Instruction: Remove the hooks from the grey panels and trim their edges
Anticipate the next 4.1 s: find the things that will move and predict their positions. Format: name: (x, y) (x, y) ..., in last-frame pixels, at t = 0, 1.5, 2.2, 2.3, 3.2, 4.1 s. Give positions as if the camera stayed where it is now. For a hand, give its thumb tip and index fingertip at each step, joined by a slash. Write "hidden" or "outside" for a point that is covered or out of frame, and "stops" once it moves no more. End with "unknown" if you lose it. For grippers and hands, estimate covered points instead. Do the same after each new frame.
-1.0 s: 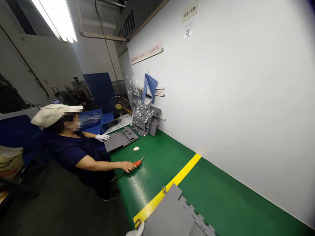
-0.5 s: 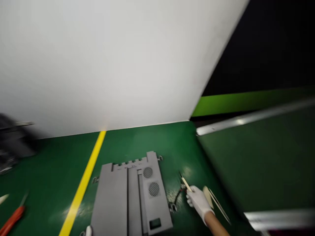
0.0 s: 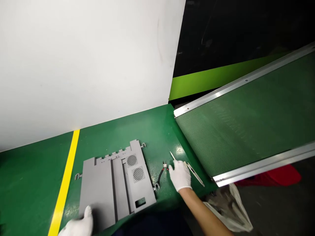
grey plastic panel: (116, 187) (121, 177) (121, 177) (120, 177) (121, 178) (114, 179)
black and red cutting pliers: (162, 172) (159, 198) (159, 196) (159, 196) (158, 197) (154, 191)
left hand: (92, 204)/(75, 220) (164, 186)/(157, 185) (164, 188)/(159, 184) (163, 189)/(159, 185) (162, 190)/(160, 187) (163, 183)/(157, 178)
right hand: (170, 167)/(173, 165) (161, 202)/(163, 207) (160, 198)/(163, 208) (160, 198)/(163, 209) (159, 199)/(163, 204) (156, 196)/(162, 203)

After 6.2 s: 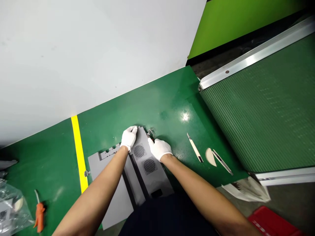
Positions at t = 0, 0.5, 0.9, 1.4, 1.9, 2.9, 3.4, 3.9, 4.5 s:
grey plastic panel: (128, 176) (131, 173) (135, 171) (135, 171) (135, 171) hidden hidden (134, 176) (140, 183)
black and red cutting pliers: (151, 138) (152, 137) (150, 138) (165, 144) (193, 167) (200, 175) (196, 183) (185, 181) (183, 179)
small grey hook: hidden hidden hidden (139, 150) (162, 159) hidden hidden hidden hidden
small grey hook: (151, 132) (149, 126) (147, 119) (142, 149) (166, 162) hidden hidden hidden hidden
small grey hook: (87, 174) (87, 174) (87, 174) (87, 174) hidden hidden hidden (179, 167) (179, 167)
right hand: (150, 139)/(154, 147) (150, 139)/(155, 145) (150, 140)/(153, 146) (166, 145)/(166, 155) (194, 170)/(191, 180) (200, 177)/(194, 187) (198, 177)/(192, 186) (188, 184)/(190, 194) (184, 181)/(185, 188)

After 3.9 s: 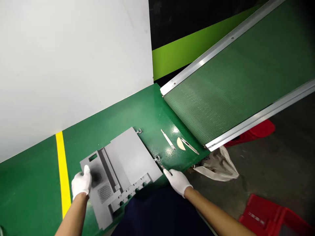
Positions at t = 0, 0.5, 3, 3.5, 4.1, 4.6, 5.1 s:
grey plastic panel: (119, 176) (122, 171) (130, 157) (124, 167) (121, 163) (124, 162) (123, 167)
black and red cutting pliers: (163, 168) (161, 167) (172, 167) (143, 142) (139, 136) (139, 137) (139, 139)
small grey hook: (157, 159) (157, 159) (182, 156) hidden hidden hidden hidden
left hand: (90, 165)/(85, 173) (121, 148)/(116, 147) (186, 153)/(183, 153) (123, 136)/(122, 137) (117, 132)/(118, 134) (144, 132)/(136, 134) (139, 131)/(135, 134)
right hand: (165, 169)/(169, 179) (161, 167)/(165, 175) (170, 162)/(168, 170) (144, 142)/(148, 150) (138, 135)/(142, 143) (137, 138)/(142, 143) (136, 140)/(141, 146)

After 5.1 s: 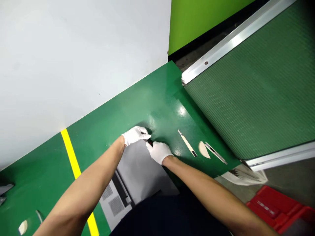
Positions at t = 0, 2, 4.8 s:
grey plastic panel: (135, 178) outside outside
black and red cutting pliers: (150, 142) (181, 184) (157, 222)
left hand: (152, 137)/(146, 139) outside outside
right hand: (148, 144)/(154, 150) (165, 159)/(165, 149) unknown

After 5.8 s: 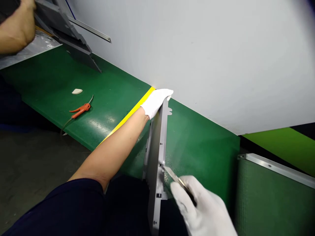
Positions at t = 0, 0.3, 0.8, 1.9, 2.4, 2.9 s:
cream utility knife: (177, 180) (175, 174) (175, 110) (166, 106) (166, 107) (183, 118)
left hand: (176, 93)/(167, 99) (175, 92)/(166, 99) (172, 88)/(165, 98) (171, 88)/(165, 98) (171, 89)/(164, 98) (172, 93)/(171, 99)
right hand: (171, 183)/(175, 196) (159, 185)/(173, 186) (177, 108)/(185, 124) (168, 106)/(182, 116) (168, 107)/(183, 117) (187, 115)/(185, 132)

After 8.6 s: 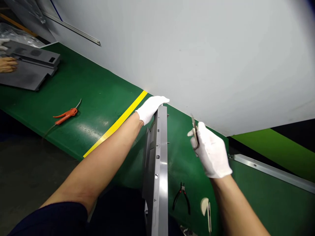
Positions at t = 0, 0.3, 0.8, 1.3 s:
cream utility knife: (195, 131) (167, 115) (163, 110) (163, 112)
right hand: (199, 125)/(189, 137) (170, 112)/(178, 127) (164, 110)/(176, 120) (165, 113)/(178, 122)

